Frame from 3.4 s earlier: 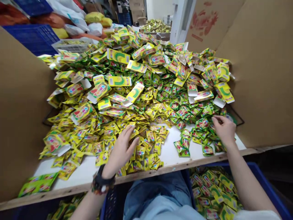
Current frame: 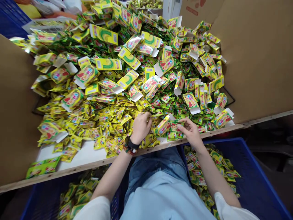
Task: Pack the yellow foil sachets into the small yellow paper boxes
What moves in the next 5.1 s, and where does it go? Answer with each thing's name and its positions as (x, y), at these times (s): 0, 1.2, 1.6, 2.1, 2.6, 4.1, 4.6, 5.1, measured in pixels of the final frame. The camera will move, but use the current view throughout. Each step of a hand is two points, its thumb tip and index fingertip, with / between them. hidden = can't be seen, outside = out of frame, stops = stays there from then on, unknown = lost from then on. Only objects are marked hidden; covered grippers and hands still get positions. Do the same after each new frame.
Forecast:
small yellow paper box: (164, 125) (168, 128) (164, 134) (166, 137) (168, 139) (160, 142) (159, 140) hidden
bunch of yellow and green sachets: (179, 123) (183, 120) (170, 126) (171, 133) (170, 135) hidden hidden hidden
left hand: (151, 118)/(153, 119) (168, 133)/(165, 123) (167, 137)/(162, 127) (168, 140)/(164, 130) (171, 141)/(166, 133) (166, 143)/(162, 132) (164, 142)/(161, 132) (143, 121)/(137, 116)
right hand: (177, 126)/(178, 123) (180, 123)/(180, 119) (173, 130)/(169, 127) (173, 131)/(167, 131) (173, 133)/(168, 137) (160, 142)/(155, 135) (158, 144)/(153, 134) (176, 127)/(175, 122)

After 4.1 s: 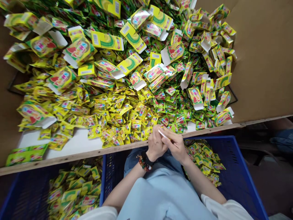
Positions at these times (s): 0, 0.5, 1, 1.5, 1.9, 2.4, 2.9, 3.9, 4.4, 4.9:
small yellow paper box: (137, 81) (137, 81) (137, 81) (137, 81) (137, 81) (160, 111) (161, 131) (162, 136) (161, 135) (162, 138)
bunch of yellow and green sachets: hidden hidden hidden (163, 116) (180, 118) (187, 114) (171, 126) hidden hidden hidden
left hand: (166, 137)/(164, 126) (164, 136)/(162, 125) (143, 112)/(138, 106) (159, 120)/(161, 117) (133, 87)/(142, 75) (154, 116)/(155, 101) (163, 135)/(158, 124) unknown
right hand: (162, 136)/(157, 129) (160, 137)/(154, 127) (178, 122)/(177, 116) (166, 120)/(169, 117) (175, 121)/(176, 118) (186, 116)/(190, 113) (175, 126)/(173, 125) (166, 134)/(169, 119) (161, 134)/(157, 128) (169, 143)/(162, 135)

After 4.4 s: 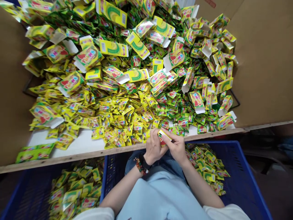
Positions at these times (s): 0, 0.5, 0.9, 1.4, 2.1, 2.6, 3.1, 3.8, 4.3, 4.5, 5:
small yellow paper box: (157, 78) (157, 78) (157, 78) (157, 78) (159, 77) (163, 126) (161, 136) (162, 138) (162, 139) (162, 140) (159, 138)
bunch of yellow and green sachets: hidden hidden hidden (161, 125) (189, 122) (175, 120) (164, 127) (167, 131) (167, 132) (168, 132) (164, 131)
left hand: (166, 141)/(161, 129) (165, 141)/(163, 128) (148, 118)/(149, 120) (159, 125)/(160, 120) (161, 93)/(160, 87) (163, 132)/(161, 117) (166, 139)/(160, 127) (165, 142)/(161, 128) (163, 144)/(162, 129) (164, 144)/(163, 129) (163, 142)/(159, 128)
right hand: (162, 137)/(159, 130) (171, 145)/(164, 137) (167, 127)/(162, 118) (161, 128)/(161, 123) (189, 121)/(189, 120) (181, 120)/(172, 118) (167, 129)/(164, 126) (169, 128)/(172, 132) (169, 135)/(170, 132) (171, 130)/(174, 133) (166, 134)/(164, 132)

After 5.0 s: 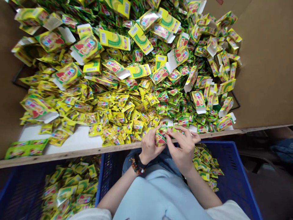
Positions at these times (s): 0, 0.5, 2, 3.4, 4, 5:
small yellow paper box: (161, 137) (161, 134) (165, 143) hidden hidden hidden
small yellow paper box: (117, 69) (117, 69) (117, 69) (117, 69) (117, 69) (155, 110)
bunch of yellow and green sachets: hidden hidden hidden (162, 132) (160, 129) (188, 118)
left hand: (163, 141)/(159, 127) (158, 137)/(159, 125) (164, 142)/(161, 127) (153, 123)/(154, 129) (162, 129)/(160, 129) (145, 111)/(148, 97)
right hand: (167, 134)/(165, 132) (160, 138)/(156, 132) (173, 144)/(168, 139) (163, 132)/(163, 130) (162, 129)/(164, 125) (187, 121)/(187, 118)

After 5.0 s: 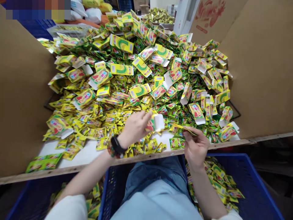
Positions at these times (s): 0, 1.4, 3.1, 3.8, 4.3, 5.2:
small yellow paper box: (155, 123) (158, 147) hidden hidden hidden hidden
small yellow paper box: (140, 90) (140, 90) (140, 90) (135, 89) (160, 143) (159, 151)
bunch of yellow and green sachets: hidden hidden (165, 136) (178, 140) (171, 138) hidden
left hand: (147, 124)/(149, 113) (166, 153)/(159, 142) unknown
right hand: (184, 133)/(184, 130) (159, 153)/(155, 141) (164, 140)/(165, 138) (180, 142)/(179, 138) (176, 139)/(173, 134) (163, 151)/(159, 145)

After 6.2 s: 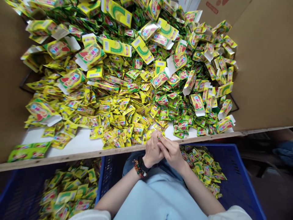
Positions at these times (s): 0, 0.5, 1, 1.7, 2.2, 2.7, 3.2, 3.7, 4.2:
small yellow paper box: (160, 79) (160, 79) (160, 79) (160, 79) (160, 79) (165, 103) (165, 137) (162, 138) (161, 138)
bunch of yellow and green sachets: hidden (160, 125) (170, 125) (158, 126) (177, 126) (191, 121) (169, 130) hidden hidden
left hand: (164, 144)/(162, 130) (149, 125)/(149, 122) (151, 124)/(151, 122) (152, 126)/(152, 124) (166, 100)/(162, 95) (160, 109)/(160, 95) (167, 140)/(163, 129) (167, 143)/(160, 133) (164, 141)/(160, 129)
right hand: (161, 146)/(155, 135) (162, 128)/(162, 127) (173, 126)/(172, 126) (162, 127)/(161, 125) (176, 128)/(176, 124) (194, 125)/(195, 119) (170, 132)/(164, 127) (166, 137)/(167, 122) (162, 136)/(159, 130)

